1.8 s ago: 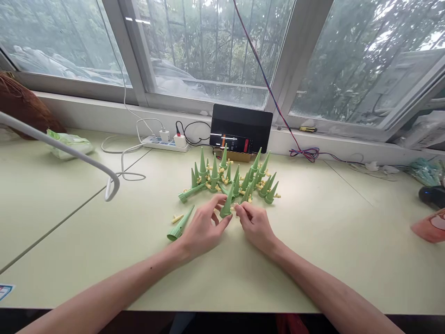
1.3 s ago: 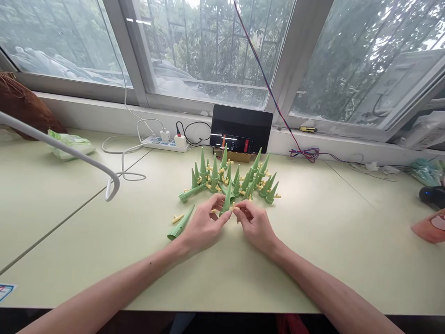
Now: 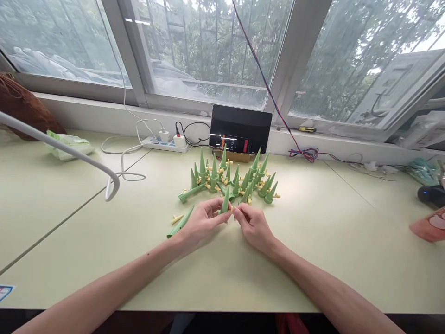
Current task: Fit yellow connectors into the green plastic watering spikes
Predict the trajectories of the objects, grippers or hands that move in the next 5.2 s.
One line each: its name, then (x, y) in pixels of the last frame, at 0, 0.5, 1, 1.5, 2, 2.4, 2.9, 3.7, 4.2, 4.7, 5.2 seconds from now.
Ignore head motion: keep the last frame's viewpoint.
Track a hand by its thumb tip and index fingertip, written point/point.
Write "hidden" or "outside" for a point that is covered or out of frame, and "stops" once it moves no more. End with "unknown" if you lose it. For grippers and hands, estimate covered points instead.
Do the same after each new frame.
green plastic watering spike: (225, 201) (226, 201) (226, 202) (226, 202) (226, 203) (227, 203) (205, 187) stops
green plastic watering spike: (179, 224) (179, 224) (179, 224) (179, 224) (179, 224) (179, 224) (179, 224) (179, 224) (179, 230) (199, 229) (222, 219)
yellow valve connector: (232, 209) (232, 208) (233, 208) (232, 209) (233, 209) (232, 208) (212, 192) stops
left hand: (236, 213)/(234, 213) (234, 211)/(233, 213) (235, 212)/(233, 213) (234, 212)/(233, 214) (234, 210)/(233, 213) (231, 210)/(229, 212) (211, 193)/(200, 200) (194, 190)/(191, 193) (191, 219)/(181, 218) (198, 230)/(192, 232) (227, 220)/(219, 221)

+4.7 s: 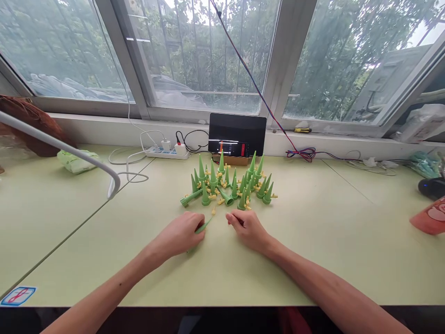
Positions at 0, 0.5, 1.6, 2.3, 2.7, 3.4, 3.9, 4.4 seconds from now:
green plastic watering spike: (200, 229) (220, 219) (215, 212) (217, 210) stops
yellow valve connector: (179, 222) (179, 222) hidden (229, 212) (231, 209) (232, 211) (229, 211) (228, 212)
left hand: (200, 232)/(194, 234) (227, 221)/(220, 222) (226, 207)/(218, 205) (226, 207)/(223, 206) (229, 208)/(223, 210) (228, 204)/(219, 208) stops
right hand: (228, 214)/(234, 229) (233, 209)/(237, 222) (229, 225)/(234, 229) (234, 211)/(226, 209) (234, 209)/(227, 207) (230, 210)/(236, 212) (231, 211)/(234, 213) (230, 212)/(234, 216)

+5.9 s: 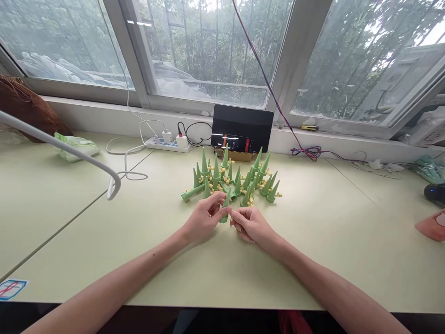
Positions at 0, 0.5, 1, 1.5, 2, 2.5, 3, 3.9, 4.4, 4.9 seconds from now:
right hand: (230, 209)/(234, 226) (231, 216)/(228, 213) (233, 211)/(240, 227) (232, 209)/(235, 220) (231, 216)/(238, 229) (229, 209)/(233, 227) (231, 216)/(231, 220) (234, 207)/(240, 223) (234, 214)/(233, 220) (230, 210)/(234, 227)

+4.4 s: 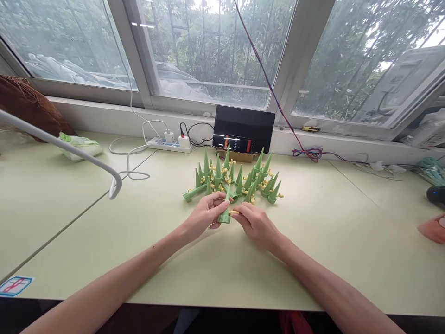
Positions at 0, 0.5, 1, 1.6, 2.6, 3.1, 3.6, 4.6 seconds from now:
left hand: (232, 201)/(229, 205) (232, 206)/(230, 206) (233, 200)/(228, 203) (236, 206)/(231, 208) (232, 199)/(229, 204) (233, 204)/(228, 206) (233, 203)/(228, 205) (236, 212)/(235, 206)
right hand: (235, 214)/(235, 220) (232, 210)/(236, 227) (231, 215)/(232, 214) (236, 212)/(243, 226) (235, 213)/(231, 215) (233, 211)/(239, 226) (233, 206)/(237, 222) (238, 208)/(248, 222)

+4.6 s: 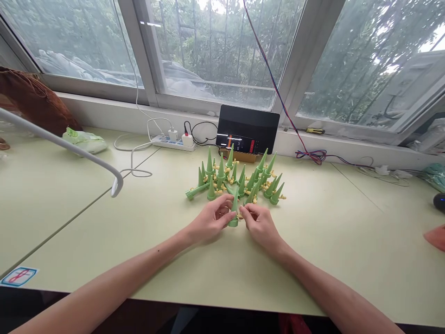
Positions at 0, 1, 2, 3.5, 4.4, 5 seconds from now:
left hand: (238, 212)/(237, 205) (236, 205)/(235, 204) (237, 203)/(233, 199) (237, 206)/(235, 202) (237, 203)/(235, 200) (238, 210)/(237, 205)
right hand: (241, 208)/(250, 222) (239, 211)/(240, 221) (238, 207)/(239, 214) (239, 211)/(246, 224) (239, 210)/(239, 217) (240, 208)/(250, 223)

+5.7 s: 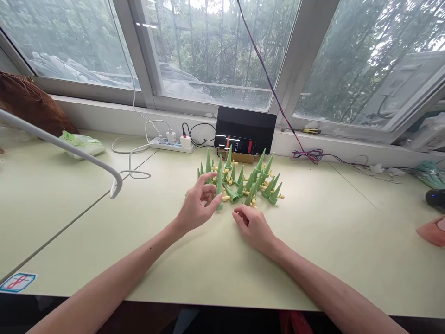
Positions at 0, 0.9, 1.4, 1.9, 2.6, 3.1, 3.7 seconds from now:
green plastic watering spike: (219, 192) (222, 219) (223, 221) (223, 221) (223, 221) (223, 221) (225, 215)
yellow valve connector: (226, 198) (228, 220) (229, 221) (229, 221) (229, 221) (229, 221) (232, 215)
small yellow connector: hidden hidden (226, 199) (237, 209) (236, 208) (243, 203) (242, 203)
left hand: (222, 196)/(220, 178) (223, 212)/(225, 212) (225, 204)/(226, 205) (232, 212)/(235, 212) (231, 207)/(231, 215) (233, 207)/(226, 215) (236, 218)/(230, 217)
right hand: (235, 214)/(233, 218) (238, 217)/(239, 223) (240, 209)/(240, 215) (242, 210)/(238, 211) (240, 209)/(236, 211) (249, 203)/(244, 208) (247, 204)/(243, 207)

